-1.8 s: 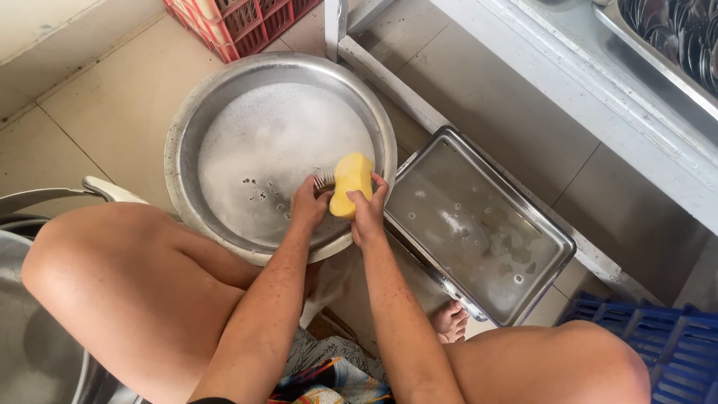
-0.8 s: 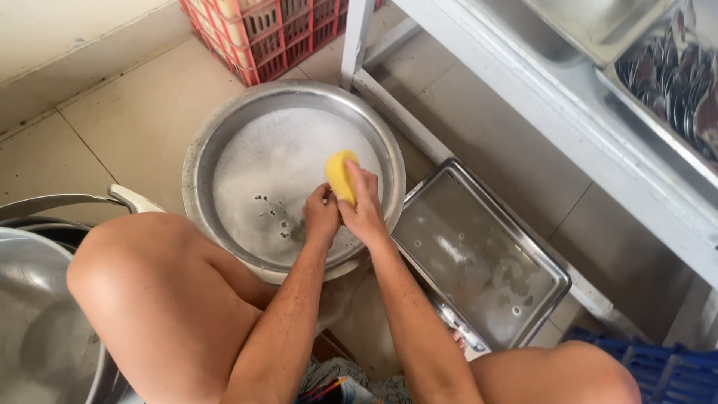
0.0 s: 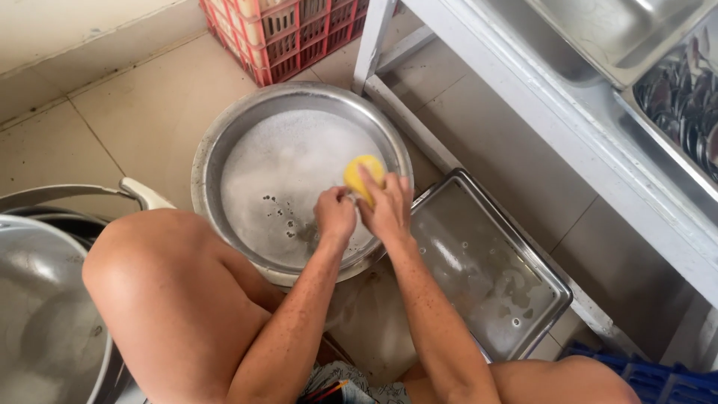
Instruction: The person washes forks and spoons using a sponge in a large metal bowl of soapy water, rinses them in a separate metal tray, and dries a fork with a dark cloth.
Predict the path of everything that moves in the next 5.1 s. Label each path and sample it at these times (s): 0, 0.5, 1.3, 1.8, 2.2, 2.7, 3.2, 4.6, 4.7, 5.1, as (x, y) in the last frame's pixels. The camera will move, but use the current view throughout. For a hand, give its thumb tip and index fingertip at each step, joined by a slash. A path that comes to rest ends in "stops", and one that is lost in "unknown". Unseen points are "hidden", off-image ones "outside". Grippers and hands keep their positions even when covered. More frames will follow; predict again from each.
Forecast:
yellow sponge: (363, 176) (351, 178) (378, 175) (381, 166) (365, 178) (356, 186) (344, 197) (373, 179) (358, 178) (376, 164)
metal fork: (350, 194) (338, 194) (348, 177) (347, 178) (344, 196) (335, 199) (330, 170) (348, 201) (353, 208) (355, 189)
left hand: (348, 200)/(352, 192) (338, 197)/(344, 191) (348, 189)/(356, 185) (342, 185)/(354, 191) (346, 194)/(352, 198) (337, 192)/(346, 196) (325, 172)/(332, 175) (346, 185)/(352, 183) (346, 185)/(358, 184) (349, 194)/(362, 191)
right hand: (358, 199)/(358, 170) (356, 198)/(347, 174) (379, 189)/(384, 159) (384, 179)/(385, 149) (372, 190)/(360, 165) (367, 200)/(351, 180) (352, 218)/(335, 206) (370, 190)/(378, 160) (356, 191)/(358, 166) (374, 177)/(380, 154)

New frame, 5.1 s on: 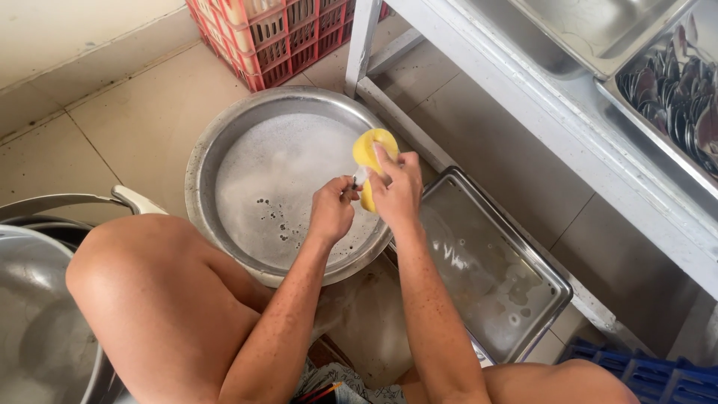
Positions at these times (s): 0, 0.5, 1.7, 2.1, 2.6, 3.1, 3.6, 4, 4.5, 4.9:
yellow sponge: (374, 160) (373, 177) (364, 179) (350, 192) (333, 170) (349, 204) (325, 221) (352, 229) stops
metal fork: (353, 186) (346, 172) (329, 171) (334, 178) (311, 183) (331, 189) (307, 172) (386, 190) (518, 255) (518, 277)
left hand: (347, 191)/(361, 188) (333, 169)/(359, 182) (302, 160)/(312, 150) (337, 164)/(341, 161) (311, 179)/(313, 173) (318, 163)/(314, 156) (306, 162)/(314, 154) (358, 171)/(361, 165) (500, 238)/(503, 233) (510, 257)/(508, 254)
right hand: (372, 173)/(376, 150) (369, 183)/(376, 158) (367, 193)/(364, 178) (352, 196)/(351, 180) (339, 192)/(339, 169) (349, 205)/(356, 185) (339, 237)/(324, 228) (419, 199)/(395, 187) (546, 261)/(537, 261) (539, 290)/(532, 292)

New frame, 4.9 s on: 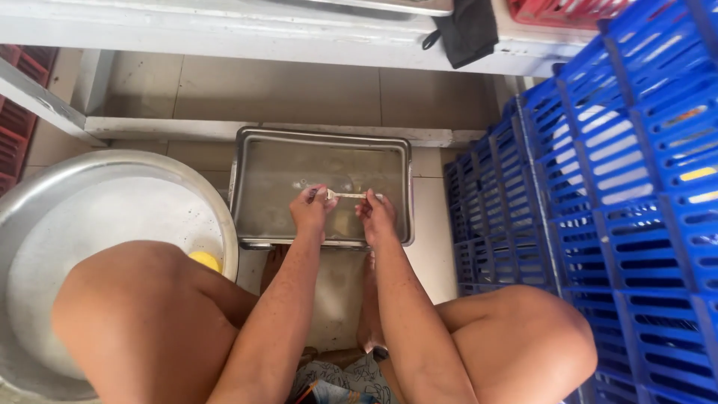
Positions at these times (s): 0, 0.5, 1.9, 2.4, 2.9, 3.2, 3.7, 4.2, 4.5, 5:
metal fork: (346, 195) (345, 205) (352, 205) (352, 214) (351, 217) (351, 217) (347, 214) (345, 216) (347, 215) (353, 215)
left hand: (323, 189)/(323, 186) (331, 209)/(325, 203) (347, 206)/(346, 213) (343, 217)/(345, 221) (347, 219)/(347, 221) (345, 221)/(346, 221) (348, 216)/(349, 214) (351, 216)/(345, 218) (353, 217)/(350, 223) (348, 222)/(349, 218)
right hand: (369, 190)/(366, 194) (353, 205)/(365, 197) (359, 201)/(365, 192) (361, 205)/(358, 209) (361, 203)/(358, 211) (361, 205)/(359, 211) (359, 210)/(363, 204) (357, 203)/(361, 207) (359, 202)/(359, 211) (360, 202)/(365, 210)

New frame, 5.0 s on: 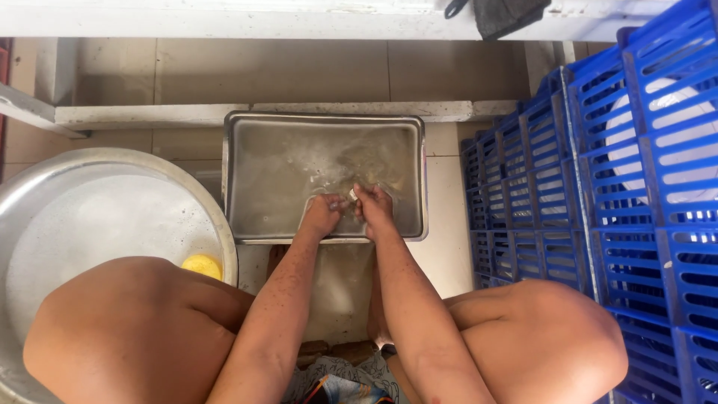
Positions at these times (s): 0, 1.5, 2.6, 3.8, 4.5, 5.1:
metal fork: (347, 199) (340, 196) (339, 184) (343, 195) (347, 200) (348, 200)
left hand: (341, 206)/(343, 201) (335, 196)/(336, 203) (315, 187)/(312, 189) (337, 197)/(340, 199) (345, 203)/(346, 204) (344, 200)/(344, 204)
right hand: (354, 184)/(360, 192) (348, 188)/(348, 191) (371, 171)/(369, 166) (352, 185)/(349, 189) (349, 189)/(355, 185) (352, 187)/(355, 185)

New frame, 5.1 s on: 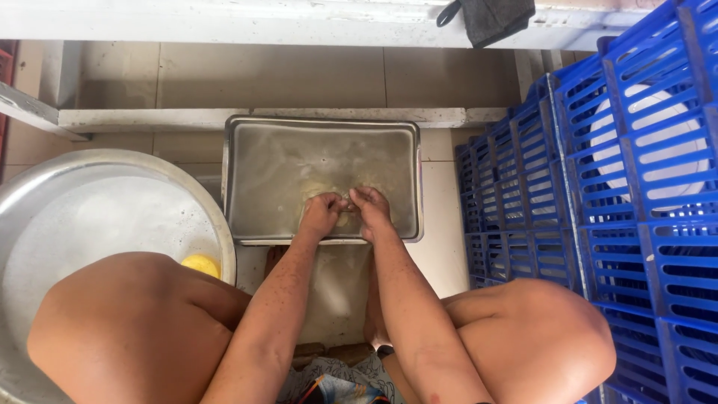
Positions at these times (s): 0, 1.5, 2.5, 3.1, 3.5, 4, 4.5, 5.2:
metal fork: (346, 202) (344, 199) (345, 203) (344, 201) (342, 200) (340, 190) (336, 177) (336, 192)
left hand: (342, 202)/(342, 207) (343, 203)/(341, 209) (337, 204)/(338, 206) (337, 202)/(340, 203) (337, 199)/(337, 204) (319, 194)/(323, 197) (313, 177)/(321, 178) (325, 196)/(324, 198)
right hand: (349, 190)/(353, 188) (350, 192)/(349, 191) (346, 197)/(346, 196) (346, 193)/(345, 193) (348, 191)/(347, 192) (365, 174)/(360, 174) (362, 162)/(359, 158) (346, 182)/(355, 178)

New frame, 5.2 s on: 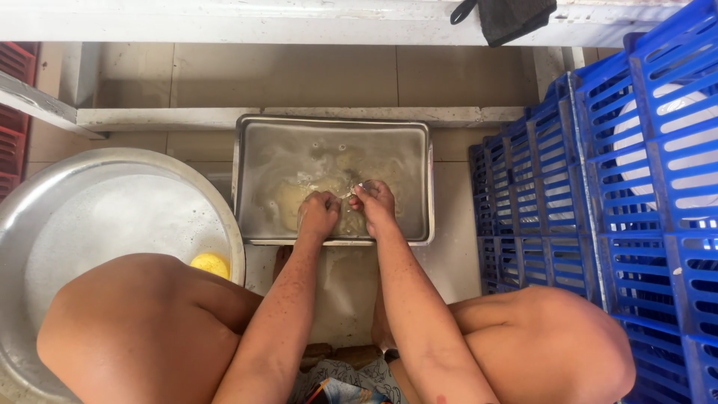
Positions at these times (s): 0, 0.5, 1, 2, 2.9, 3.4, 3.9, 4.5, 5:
metal fork: (347, 196) (345, 200) (341, 201) (347, 203) (348, 198) (350, 172) (347, 175) (347, 173) (353, 178)
left hand: (335, 200)/(334, 202) (338, 198)/(333, 204) (350, 197)/(337, 208) (346, 205)/(342, 202) (338, 204)/(340, 202) (332, 183)/(339, 187) (312, 174)/(318, 181) (317, 174)/(322, 177) (345, 181)/(337, 184)
right hand: (356, 186)/(366, 182) (359, 186)/(355, 189) (362, 185)/(356, 196) (353, 196)/(357, 187) (355, 193)/(355, 190) (369, 149)/(369, 145) (377, 163)/(368, 163) (367, 163)/(364, 156) (349, 174)/(361, 166)

